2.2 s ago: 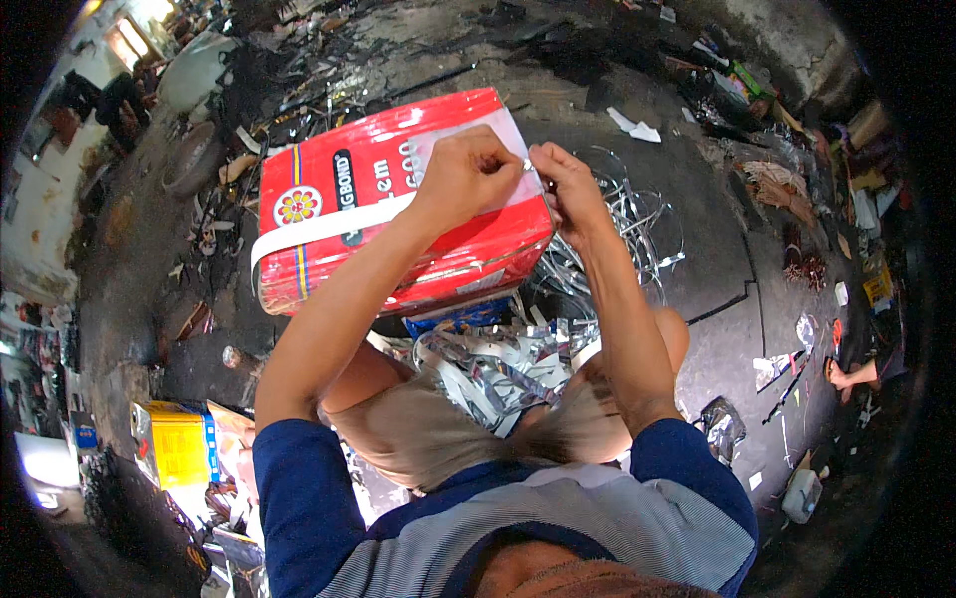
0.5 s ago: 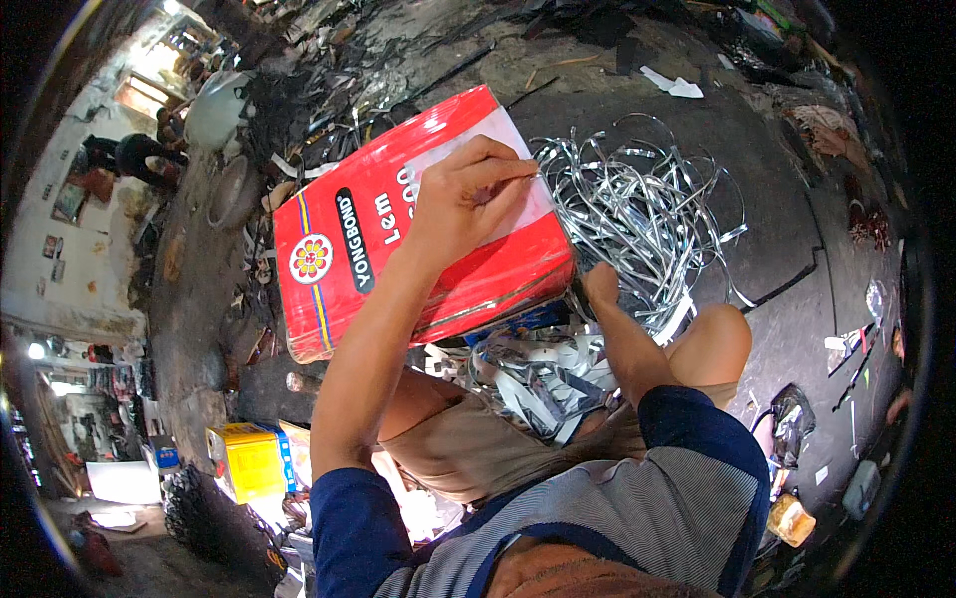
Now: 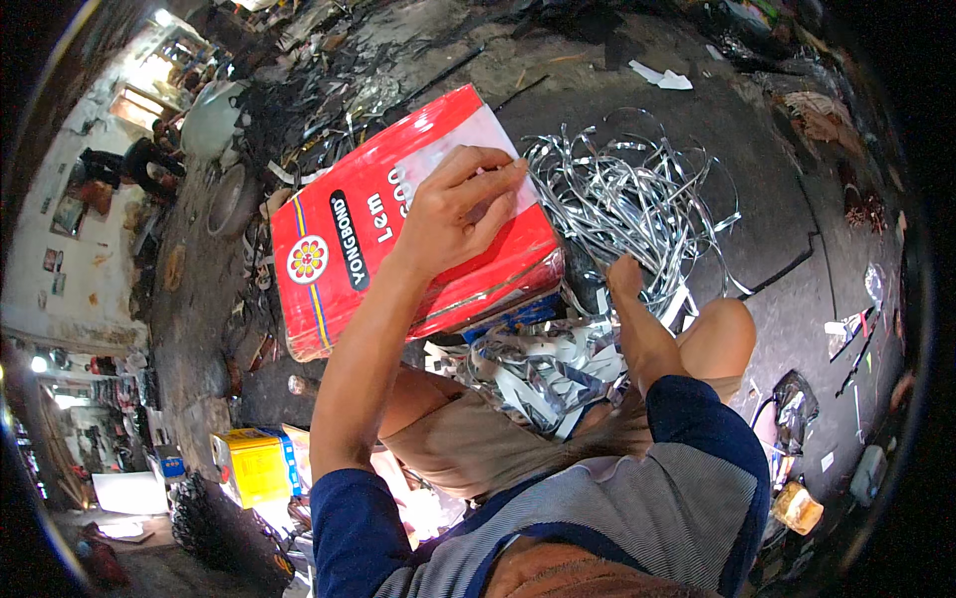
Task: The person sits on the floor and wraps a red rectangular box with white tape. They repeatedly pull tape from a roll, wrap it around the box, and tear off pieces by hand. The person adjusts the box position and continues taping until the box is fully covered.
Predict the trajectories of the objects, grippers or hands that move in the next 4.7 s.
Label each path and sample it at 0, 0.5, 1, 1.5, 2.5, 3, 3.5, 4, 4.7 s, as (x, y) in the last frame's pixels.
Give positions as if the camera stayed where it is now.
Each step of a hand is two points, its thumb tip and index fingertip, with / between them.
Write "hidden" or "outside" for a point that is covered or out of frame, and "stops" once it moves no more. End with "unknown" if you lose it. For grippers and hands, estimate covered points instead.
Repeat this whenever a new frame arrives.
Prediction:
white and silver strip: hidden hidden hidden (613, 278) (654, 215) (415, 287) (354, 245) stops
left hand: (515, 200)/(522, 171) (533, 232)/(523, 156) (526, 216)/(529, 153) (552, 238)/(552, 181) (677, 267)/(624, 180) (332, 372)/(333, 372) (497, 180)/(488, 141) (503, 182)/(494, 172) (506, 181)/(498, 172)
right hand: (618, 264)/(621, 264) (615, 272)/(621, 274) (586, 304)/(589, 302) (633, 200)/(641, 192) (662, 162)/(681, 163) (534, 167)/(532, 165) (491, 173)/(489, 151) (512, 175)/(506, 161) (522, 179)/(520, 165)

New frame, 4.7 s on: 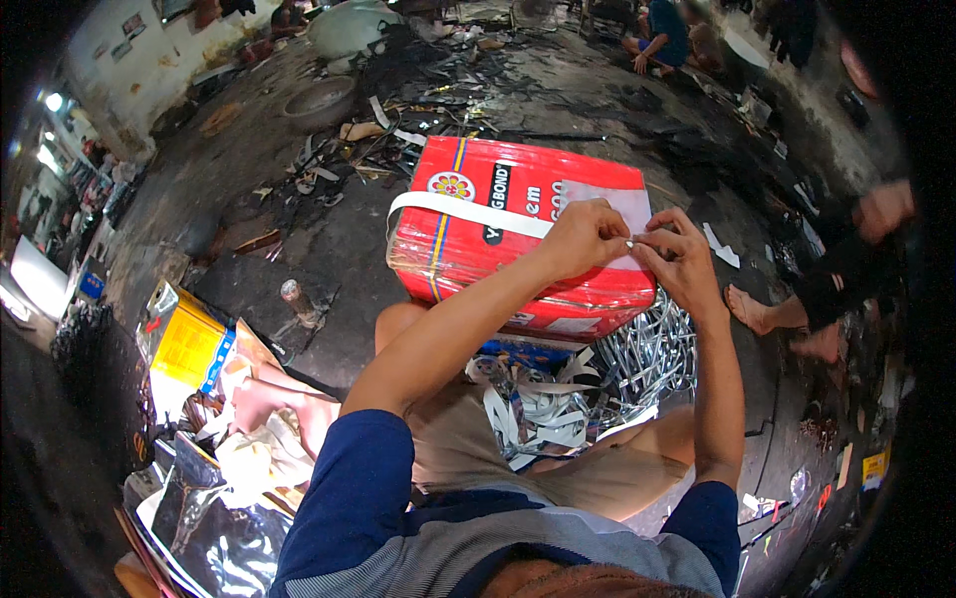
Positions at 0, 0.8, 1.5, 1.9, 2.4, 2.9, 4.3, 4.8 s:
white and silver strip: (481, 214) (486, 219) (489, 214) (490, 213) (499, 241) (607, 302) (618, 299) hidden
left hand: (625, 246)/(622, 237) (612, 243)/(613, 238) (640, 241)/(637, 240) (640, 238)/(638, 237) (638, 238)/(636, 238) (634, 239)/(636, 237) (634, 285)/(658, 247) (624, 277)/(649, 238)
right hand: (642, 252)/(644, 242) (631, 239)/(639, 235) (653, 240)/(650, 257) (654, 200)/(656, 212) (613, 272)/(610, 274) (592, 343)/(593, 346) (620, 379)/(616, 381) (557, 358)/(566, 361)

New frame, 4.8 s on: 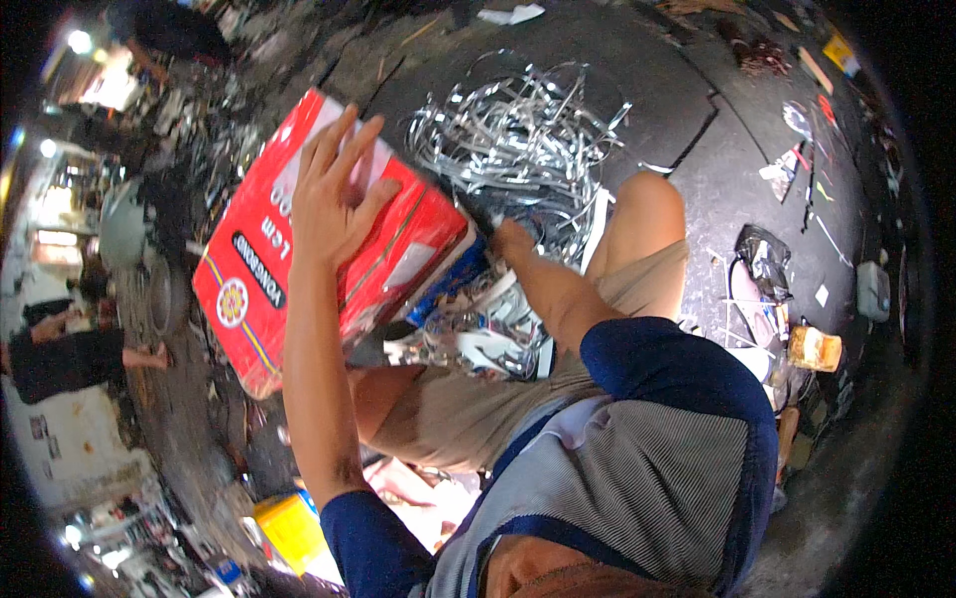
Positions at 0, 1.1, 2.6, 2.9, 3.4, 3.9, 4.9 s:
white and silver strip: hidden (369, 215) (268, 288) (268, 285) (276, 281) (273, 275) (292, 263)
left hand: (399, 180)/(378, 123) (326, 391)/(326, 396) (370, 166)/(360, 161) (373, 162)/(362, 154) (365, 158)/(361, 156) (369, 141)/(364, 143) (389, 133)/(386, 133)
right hand: (492, 241)/(502, 233) (426, 56)/(425, 56) (383, 155)/(374, 146) (382, 150)/(373, 141) (383, 139)/(380, 125) (371, 118)/(404, 120) (384, 87)/(395, 91)

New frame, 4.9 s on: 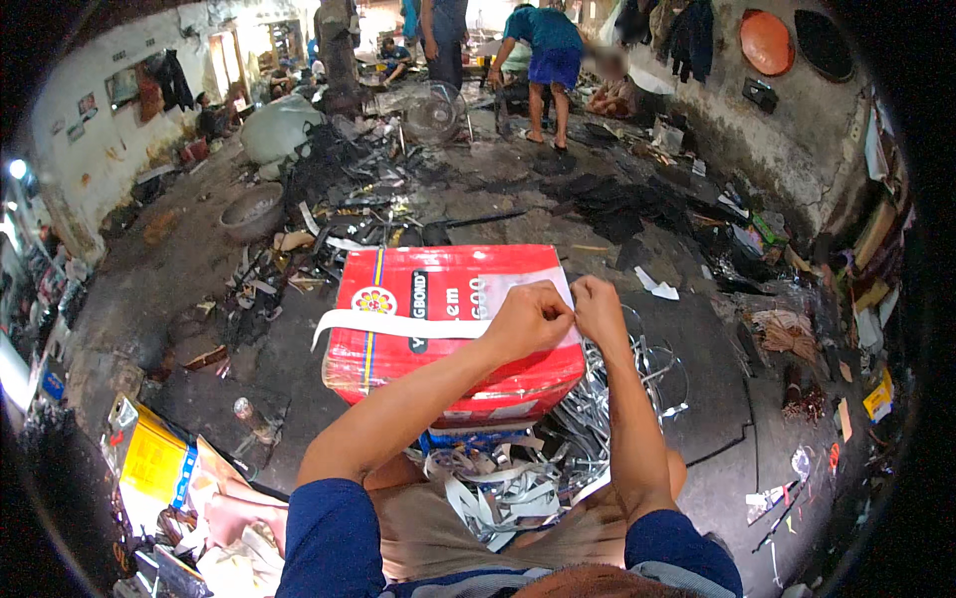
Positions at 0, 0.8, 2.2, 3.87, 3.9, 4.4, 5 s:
white and silver strip: (418, 327) (557, 375) hidden hidden hidden hidden hidden
white and silver strip: hidden hidden hidden (554, 515) (558, 515) (569, 511) (541, 499)
left hand: (567, 321)/(564, 319) (553, 323)/(553, 320) (569, 386)/(588, 359) (531, 504)/(538, 497) (536, 509)/(545, 500) (536, 490)/(558, 452) (562, 508)/(556, 439)
right hand: (575, 287)/(574, 293) (546, 413)/(556, 417) (477, 500)/(483, 493) (606, 498)/(611, 495) (613, 502)/(616, 497) (581, 469)/(579, 468) (549, 499)/(548, 485)

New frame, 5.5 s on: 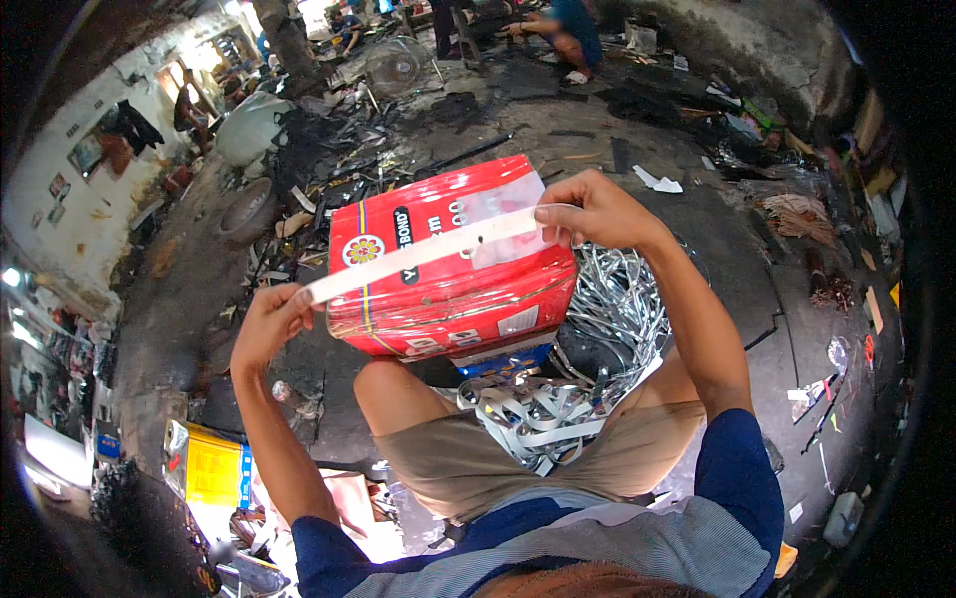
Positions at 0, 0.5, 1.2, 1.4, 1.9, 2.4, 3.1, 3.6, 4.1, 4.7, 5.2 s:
white and silver strip: (426, 251) (393, 256) (399, 267) (399, 261) (392, 258) (399, 263) (400, 268) (408, 263) (402, 265) (405, 270) (553, 268)
left hand: (310, 290)/(318, 314) (518, 222)/(513, 191) (529, 224)/(526, 215) (535, 229)/(533, 221) (461, 230)/(467, 221) (493, 237)/(484, 219) (529, 230)/(526, 226) (535, 221)/(530, 219) (551, 217)/(546, 218) (536, 219)/(537, 218) (539, 221)/(541, 217)
right hand: (540, 221)/(544, 229) (518, 218)/(525, 197) (543, 221)/(543, 208) (546, 223)/(547, 211) (548, 223)/(543, 212) (546, 226)/(545, 216) (546, 222)/(547, 215) (542, 211)/(558, 218) (565, 212)/(570, 230) (542, 208)/(541, 213) (560, 304)/(563, 307)

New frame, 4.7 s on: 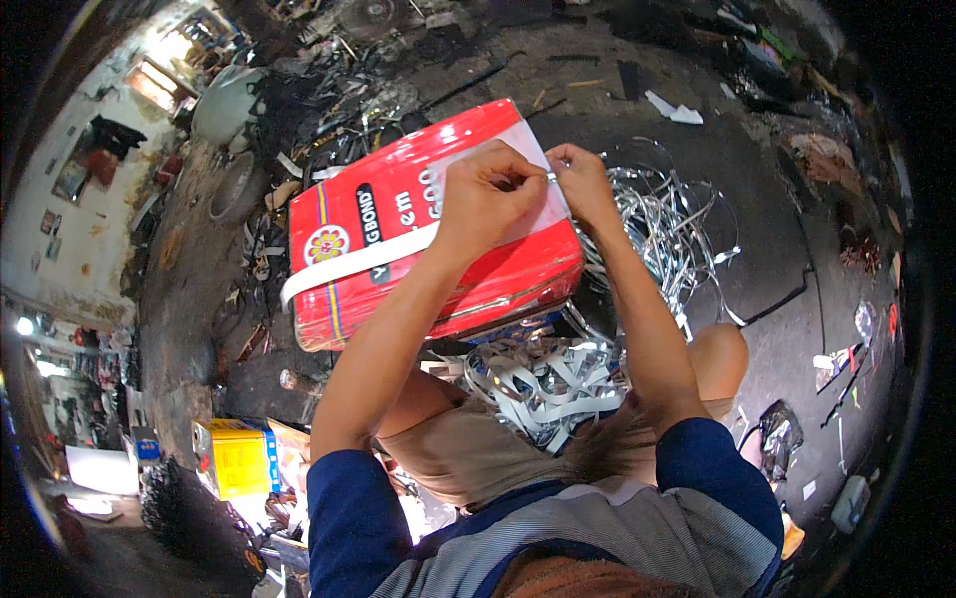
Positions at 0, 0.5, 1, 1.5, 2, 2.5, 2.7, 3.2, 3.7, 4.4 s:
white and silver strip: (385, 251) (565, 221) (574, 257) (587, 236) hidden hidden hidden hidden hidden hidden
white and silver strip: hidden hidden hidden hidden hidden hidden hidden (540, 382) (396, 251) (362, 265)
left hand: (536, 180)/(537, 178) (539, 182)/(542, 177) (535, 190)/(548, 178) (547, 224)/(564, 180) (540, 212)/(555, 169) (543, 207)/(558, 165) (539, 244)/(560, 209) (519, 399)/(519, 381) (269, 280)/(259, 271) (506, 211)/(504, 198)
right hand: (546, 156)/(546, 161) (577, 253)/(581, 255) (603, 286)/(610, 281) (631, 293)/(638, 296) (572, 315)/(582, 302) (554, 352)/(556, 349) (538, 361)/(541, 360) (588, 389)/(585, 371) (514, 234)/(513, 218) (523, 212)/(529, 200)

